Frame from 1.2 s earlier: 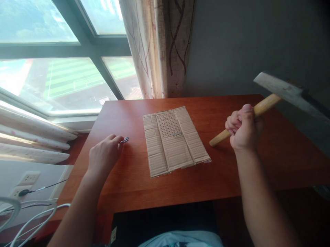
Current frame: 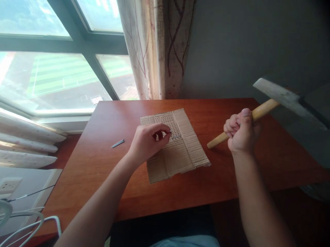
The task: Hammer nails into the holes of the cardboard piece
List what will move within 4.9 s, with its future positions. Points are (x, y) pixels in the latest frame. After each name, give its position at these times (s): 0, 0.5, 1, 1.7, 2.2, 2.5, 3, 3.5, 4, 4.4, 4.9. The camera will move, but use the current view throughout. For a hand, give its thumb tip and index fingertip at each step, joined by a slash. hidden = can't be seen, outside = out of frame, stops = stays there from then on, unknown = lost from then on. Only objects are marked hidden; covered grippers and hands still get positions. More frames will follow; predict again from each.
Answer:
wooden-handled hammer: (263, 110) (258, 108) (261, 109) (214, 133) (194, 134) (194, 133) (195, 133) (196, 134) (192, 137) (193, 137) (219, 119)
right hand: (245, 109)/(243, 128) (240, 107)/(239, 127) (244, 108)/(242, 126) (205, 139)/(217, 143) (192, 139)/(210, 146) (191, 139)/(208, 147) (191, 140)/(208, 148) (191, 141)/(206, 149) (189, 142)/(203, 149) (190, 142)/(203, 149) (210, 125)/(219, 135)

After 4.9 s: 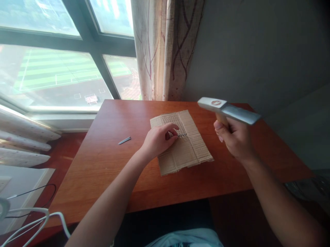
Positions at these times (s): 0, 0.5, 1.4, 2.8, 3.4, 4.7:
wooden-handled hammer: (222, 119) (249, 115) (244, 101) (244, 102) (240, 99) (209, 122)
steel nail: hidden hidden (129, 139) (173, 132) (173, 134) (176, 136)
left hand: (174, 138)/(177, 131) (174, 137)/(178, 135) (128, 136)/(126, 138) (173, 134)/(172, 134) (170, 135)/(170, 135) (172, 137)/(174, 137)
right hand: (215, 123)/(222, 133) (236, 112)/(233, 126) (239, 98)/(232, 115) (239, 101)/(231, 117) (237, 98)/(229, 115) (204, 125)/(208, 133)

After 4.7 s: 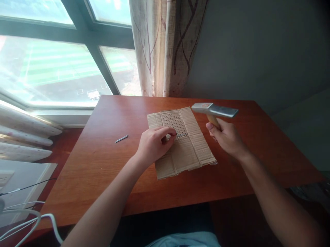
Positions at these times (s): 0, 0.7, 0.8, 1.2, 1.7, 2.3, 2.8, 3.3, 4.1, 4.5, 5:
wooden-handled hammer: (213, 121) (202, 132) (207, 130) (206, 130) (199, 133) (201, 133) (196, 136) (197, 136) (242, 117) (261, 111) (253, 114)
left hand: (172, 136)/(174, 137) (172, 137)/(174, 138) (172, 137)/(175, 138) (172, 137)/(174, 137) (171, 137)/(173, 137) (171, 138)/(173, 134) (170, 139)/(173, 125) (171, 139)/(173, 125) (171, 138)/(174, 127) (170, 138)/(174, 128) (160, 130)/(162, 123)
right hand: (208, 125)/(212, 132) (201, 137)/(214, 147) (202, 137)/(215, 146) (200, 137)/(214, 146) (197, 140)/(211, 148) (196, 140)/(207, 149) (195, 141)/(205, 150) (194, 141)/(203, 149) (228, 119)/(230, 131) (250, 108)/(245, 125) (240, 113)/(238, 128)

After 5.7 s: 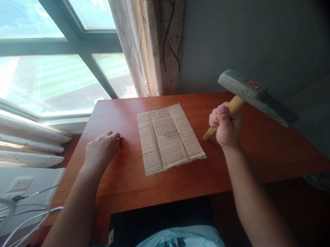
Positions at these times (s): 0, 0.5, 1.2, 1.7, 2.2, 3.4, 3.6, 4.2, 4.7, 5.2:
wooden-handled hammer: (234, 106) (233, 108) (235, 108) (239, 109) (242, 107) (236, 107) (236, 107) (237, 107) (200, 117) (189, 124)
steel nail: (121, 139) (125, 139) (125, 138) (126, 136) (160, 132) (160, 132) (161, 132) (162, 133) stops
left hand: (120, 138)/(119, 140) (124, 139)/(123, 142) (125, 139)/(124, 139) (127, 135)/(126, 134) (157, 133)/(158, 133) (158, 134)/(158, 134) (157, 134)/(158, 134) (158, 135)/(160, 134) (160, 136)/(162, 136) (160, 136)/(162, 135)
right hand: (221, 106)/(222, 120) (220, 108)/(221, 121) (222, 109)/(222, 123) (226, 108)/(226, 122) (227, 108)/(226, 123) (222, 108)/(223, 120) (222, 108)/(222, 120) (223, 107)/(224, 120) (190, 121)/(198, 128) (185, 133)/(196, 138)

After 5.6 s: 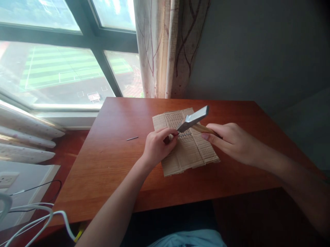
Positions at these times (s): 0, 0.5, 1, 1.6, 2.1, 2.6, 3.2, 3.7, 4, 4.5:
wooden-handled hammer: (204, 130) (201, 130) (205, 129) (200, 132) (198, 133) (199, 133) (197, 134) (197, 136) (197, 136) (199, 137)
left hand: (174, 137)/(177, 137) (174, 138)/(176, 137) (174, 138)/(176, 137) (174, 138)/(176, 138) (174, 138)/(176, 137) (174, 139)/(174, 132) (174, 139)/(174, 128) (173, 139)/(175, 129) stops
right hand: (201, 137)/(216, 144) (199, 138)/(215, 145) (201, 136)/(215, 144) (199, 137)/(214, 146) (197, 138)/(210, 147) (196, 139)/(209, 147) (196, 139)/(208, 147) (196, 141)/(209, 149) (196, 141)/(207, 149) (197, 141)/(203, 149)

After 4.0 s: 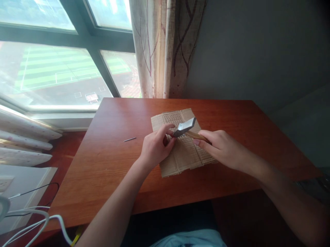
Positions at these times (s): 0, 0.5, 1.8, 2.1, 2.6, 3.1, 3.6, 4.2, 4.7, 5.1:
wooden-handled hammer: (195, 136) (198, 137) (235, 116) (255, 111) (264, 113) (268, 117) (270, 116) stops
steel nail: (130, 139) (130, 139) (130, 139) (130, 139) (130, 139) (133, 142) (166, 133) (173, 134) stops
left hand: (171, 139)/(174, 129) (172, 140)/(175, 128) (173, 139)/(176, 127) (165, 132)/(164, 123) (133, 139)/(131, 137) (132, 144)/(130, 146) (164, 137)/(161, 134) (169, 137)/(169, 136) stops
right hand: (194, 141)/(206, 149) (195, 141)/(201, 149) (226, 119)/(229, 130) (245, 110)/(240, 127) (253, 111)/(245, 128) (254, 114)/(246, 132) (256, 113)/(247, 131) (256, 115)/(247, 132) stops

